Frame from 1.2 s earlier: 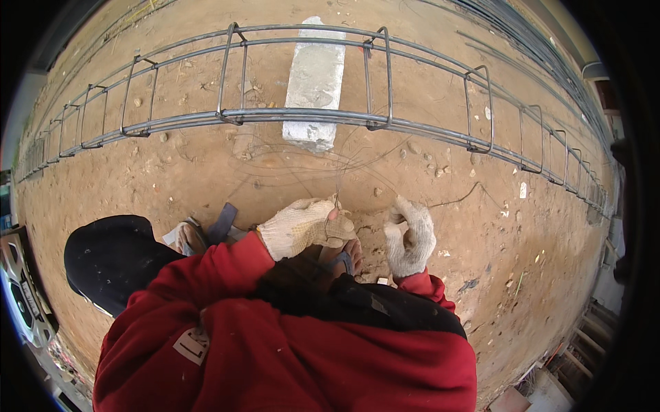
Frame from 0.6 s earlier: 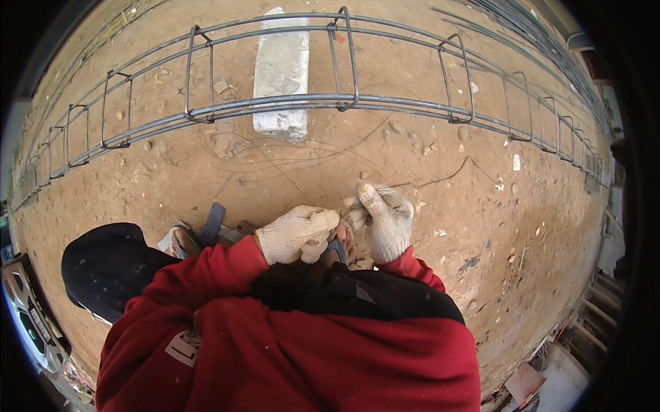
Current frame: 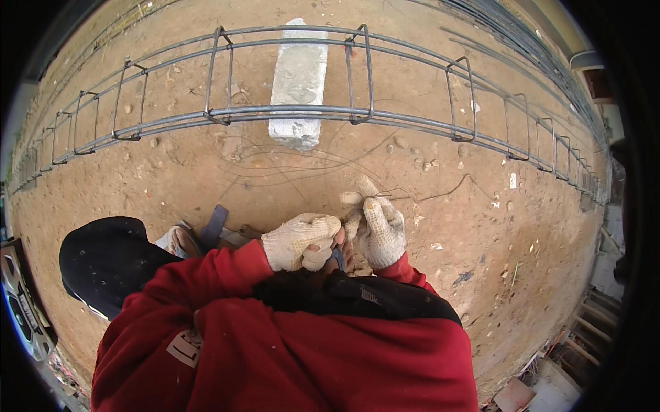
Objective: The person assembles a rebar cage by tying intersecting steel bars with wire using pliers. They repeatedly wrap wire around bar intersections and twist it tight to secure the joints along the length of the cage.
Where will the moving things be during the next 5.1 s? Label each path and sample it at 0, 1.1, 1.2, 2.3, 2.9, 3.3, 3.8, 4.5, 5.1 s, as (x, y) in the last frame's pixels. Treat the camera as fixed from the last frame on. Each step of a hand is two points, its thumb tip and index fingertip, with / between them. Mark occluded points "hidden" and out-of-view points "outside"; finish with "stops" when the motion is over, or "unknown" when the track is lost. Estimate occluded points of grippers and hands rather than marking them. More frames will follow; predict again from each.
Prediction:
thin steel tie wire: (345, 214) (358, 205) (356, 207) (329, 179) (330, 171) (329, 148) (351, 118) (357, 117) (366, 113)
left hand: (333, 222)/(336, 239) (324, 192)/(332, 189) (333, 204)/(340, 196) (329, 180)/(334, 170) (327, 176)/(333, 163) (327, 147)/(330, 135) (349, 121)/(356, 121) (341, 115)/(360, 118) (363, 122)/(359, 127)
right hand: (367, 204)/(359, 181) (357, 226)/(356, 220) (352, 229)/(349, 224) (391, 130)/(399, 108) (363, 121)/(373, 113) (363, 120)/(372, 113) (352, 86)/(360, 73) (351, 75)/(370, 75) (380, 113)/(389, 102)

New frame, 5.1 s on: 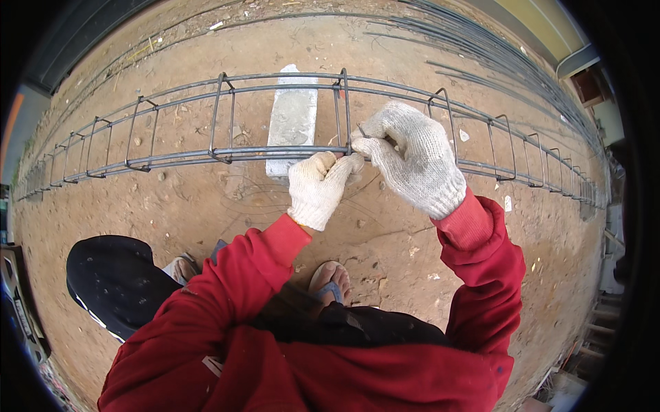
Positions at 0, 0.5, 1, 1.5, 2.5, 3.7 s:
thin steel tie wire: (352, 150) (355, 167) (355, 167) (350, 161) (350, 160) (349, 141)
left hand: (352, 160)/(348, 165) (354, 163)/(342, 170) (351, 162)/(350, 176) (350, 162)/(348, 173) (355, 164)/(346, 178) (329, 124)/(352, 147)
right hand: (361, 149)/(369, 138) (381, 199)/(373, 182) (397, 186)/(387, 163) (369, 162)/(369, 145) (363, 133)/(367, 124) (339, 187)/(348, 171)

